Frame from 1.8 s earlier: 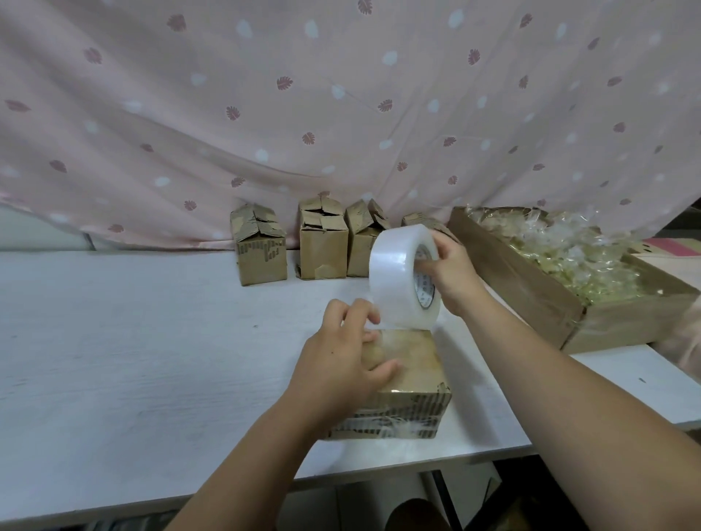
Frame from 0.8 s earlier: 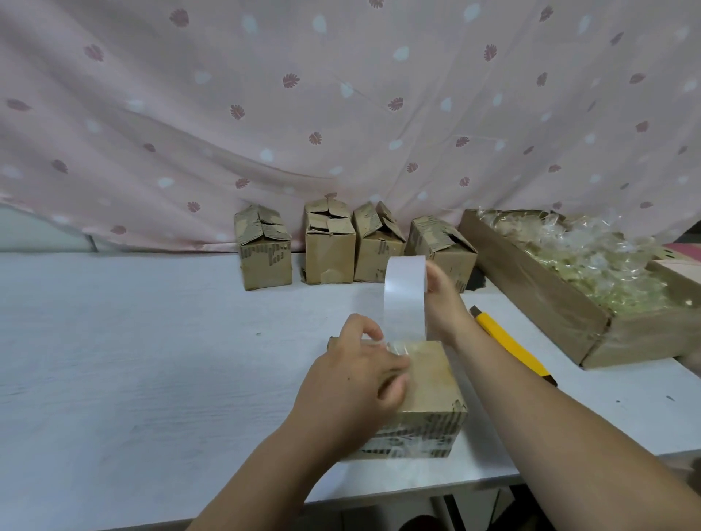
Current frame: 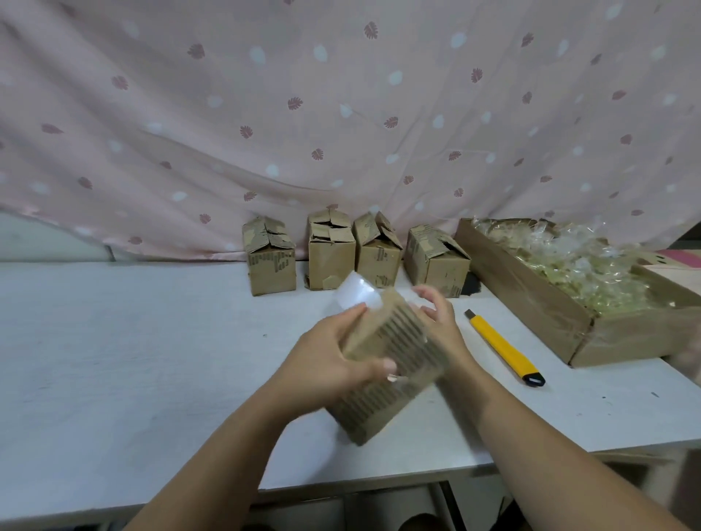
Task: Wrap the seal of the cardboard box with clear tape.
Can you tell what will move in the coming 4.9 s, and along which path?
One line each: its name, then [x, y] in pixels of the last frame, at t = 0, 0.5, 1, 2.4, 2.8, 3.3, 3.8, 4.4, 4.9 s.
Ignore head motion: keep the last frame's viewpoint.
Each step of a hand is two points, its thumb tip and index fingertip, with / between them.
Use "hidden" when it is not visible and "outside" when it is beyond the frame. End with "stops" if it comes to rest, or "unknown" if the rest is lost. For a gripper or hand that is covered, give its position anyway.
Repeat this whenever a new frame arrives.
small printed cardboard box: [388, 367] [346, 301] [302, 325] [335, 321] [361, 367] [336, 379] [332, 371] [323, 365] [318, 366]
roll of clear tape: [359, 296] [379, 307] [401, 320] [412, 256] [361, 256] [365, 270] [439, 327] [422, 335] [387, 323]
left hand: [399, 362]/[375, 301] [310, 280]/[352, 295] [273, 300]/[309, 319] [335, 298]/[304, 296] [392, 321]/[370, 311] [358, 336]/[319, 299] [424, 382]/[391, 309] [397, 375]/[381, 313] [374, 378]/[362, 333]
right hand: [406, 305]/[406, 288] [373, 334]/[386, 289] [433, 313]/[414, 268] [426, 244]/[440, 181] [378, 243]/[399, 198] [392, 257]/[435, 234] [461, 333]/[485, 316] [411, 393]/[446, 330] [412, 396]/[406, 314]

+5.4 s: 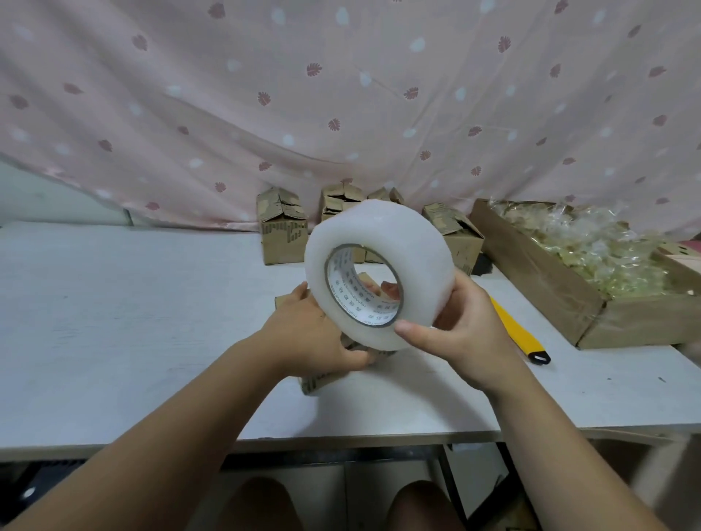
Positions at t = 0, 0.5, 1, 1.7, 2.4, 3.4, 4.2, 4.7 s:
small printed cardboard box: [329, 339] [357, 350] [366, 350] [367, 348] [369, 349] [365, 346] [367, 345] [349, 358]
roll of clear tape: [379, 275] [375, 247] [374, 248] [371, 242] [374, 243] [371, 244] [372, 247] [380, 256]
left hand: [375, 344]/[371, 320] [407, 346]/[399, 303] [399, 328]/[417, 303] [410, 336]/[409, 312] [374, 294]/[370, 312] [369, 290]/[365, 272] [374, 295]/[353, 260] [383, 321]/[364, 278]
right hand: [389, 327]/[401, 273] [354, 263]/[389, 235] [377, 306]/[369, 257] [360, 291]/[355, 253] [359, 285]/[358, 251] [359, 290]/[363, 249] [367, 291]/[360, 257] [356, 311]/[361, 278]

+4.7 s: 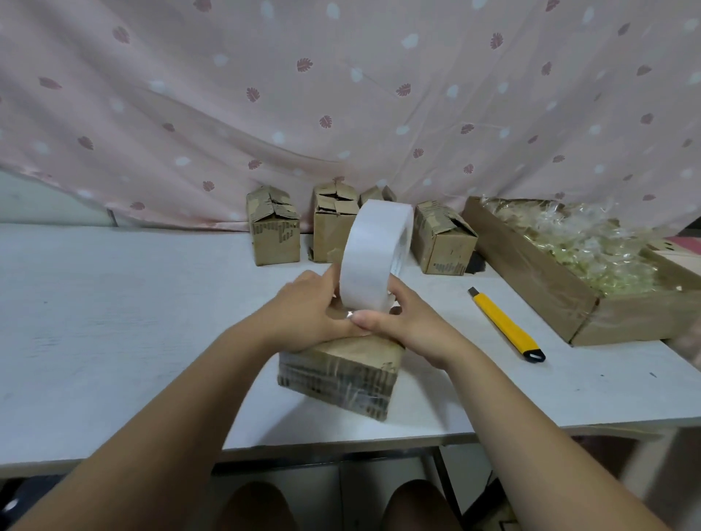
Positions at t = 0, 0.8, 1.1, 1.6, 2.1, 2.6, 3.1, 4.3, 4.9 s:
small printed cardboard box: [345, 361] [355, 361] [357, 358] [357, 357] [350, 358] [354, 334] [359, 325] [360, 324] [333, 306]
roll of clear tape: [376, 256] [377, 260] [402, 244] [400, 267] [404, 283] [428, 234] [412, 243] [431, 283] [407, 285]
left hand: [379, 323]/[358, 278] [384, 328]/[335, 281] [384, 333]/[336, 282] [382, 332]/[363, 279] [427, 345]/[370, 311] [404, 356]/[376, 302] [378, 343]/[356, 288] [367, 318]/[359, 299] [348, 310]/[344, 284]
right hand: [351, 313]/[356, 279] [376, 281]/[361, 286] [409, 243]/[396, 244] [413, 259]/[417, 262] [418, 279]/[429, 281] [450, 224]/[455, 225] [417, 244]/[441, 229] [431, 286]/[437, 286] [414, 290]/[428, 283]

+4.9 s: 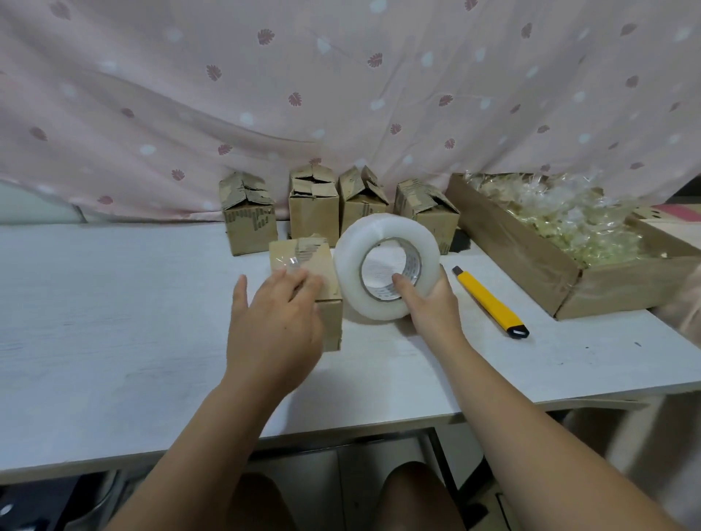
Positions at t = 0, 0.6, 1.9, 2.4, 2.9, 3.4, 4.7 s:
small printed cardboard box: [306, 293] [301, 291] [259, 307] [305, 302] [298, 312] [298, 303] [283, 316]
roll of clear tape: [387, 267] [399, 264] [352, 287] [345, 229] [304, 230] [384, 246] [301, 235]
left hand: [320, 296]/[318, 269] [337, 294]/[324, 246] [313, 313]/[295, 255] [313, 282]/[289, 245] [292, 288]/[287, 265] [292, 291]/[286, 258] [274, 289]/[267, 239]
right hand: [393, 272]/[409, 264] [409, 274]/[421, 258] [355, 292]/[377, 249] [359, 219]/[370, 203] [314, 254]/[320, 242] [392, 260]/[395, 238] [307, 260]/[313, 239]

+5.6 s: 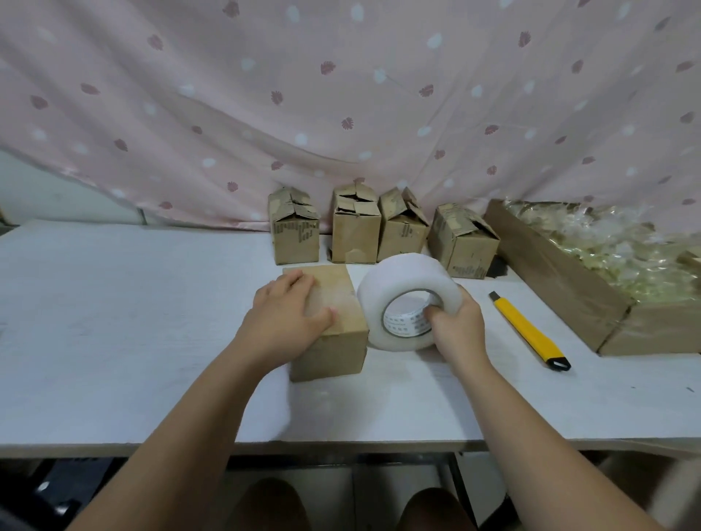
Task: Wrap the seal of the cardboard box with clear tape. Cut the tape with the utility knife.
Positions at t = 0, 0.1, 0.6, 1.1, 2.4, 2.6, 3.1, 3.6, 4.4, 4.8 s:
small printed cardboard box: [325, 321] [324, 320] [323, 313] [343, 329] [335, 318] [329, 319] [311, 302] stops
roll of clear tape: [409, 302] [410, 303] [422, 291] [369, 248] [462, 302] [463, 303] [460, 316] [447, 316] stops
yellow utility knife: [529, 331] [529, 331] [529, 331] [529, 331] [529, 331] [529, 331] [529, 331] [517, 318] [460, 237] [424, 214]
left hand: [330, 301]/[312, 271] [358, 302]/[337, 282] [368, 311]/[351, 261] [355, 303]/[342, 269] [388, 295]/[365, 294] [363, 319]/[360, 292] [375, 305]/[346, 291] [380, 301]/[350, 259] [379, 305]/[341, 271] [384, 296]/[330, 250]
right hand: [429, 306]/[428, 286] [428, 308]/[430, 284] [431, 280]/[454, 247] [361, 273]/[369, 264] [469, 304]/[492, 280] [470, 308]/[491, 283] [456, 329]/[469, 313] [502, 325]/[501, 301] [446, 228]/[427, 198] [380, 224]/[396, 224]

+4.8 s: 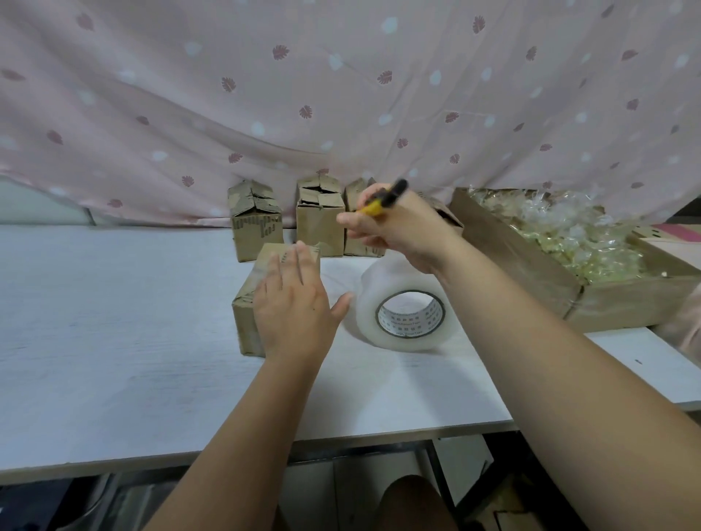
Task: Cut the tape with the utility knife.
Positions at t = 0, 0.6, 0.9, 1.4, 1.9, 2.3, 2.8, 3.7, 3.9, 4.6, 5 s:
small printed cardboard box: [273, 298] [274, 297] [274, 297] [272, 297] [272, 298] [272, 297] [273, 298] [272, 289] [254, 290] stops
roll of clear tape: [409, 304] [409, 304] [409, 304] [409, 304] [409, 304] [409, 304] [409, 304] [400, 304] [392, 305] [415, 305] [415, 308]
yellow utility knife: [378, 203] [364, 209] [362, 216] [357, 214] [354, 226] [383, 201] [381, 203] [461, 287] [449, 286] [475, 266] [469, 272]
left hand: [347, 289]/[290, 244] [350, 283]/[294, 239] [348, 282]/[295, 241] [347, 284]/[294, 241] [350, 285]/[294, 242] [346, 283]/[293, 241] [352, 284]/[314, 230] [333, 306]/[305, 284] [333, 299]/[292, 275] [315, 336]/[337, 326] [321, 352]/[339, 330]
right hand: [337, 215]/[355, 215] [337, 230]/[342, 233] [337, 236]/[339, 240] [334, 234]/[339, 237] [330, 249]/[334, 249] [356, 206]/[355, 215] [340, 174]/[350, 174] [426, 297]/[448, 271] [420, 292]/[439, 267] [418, 278]/[443, 249] [423, 290]/[442, 256]

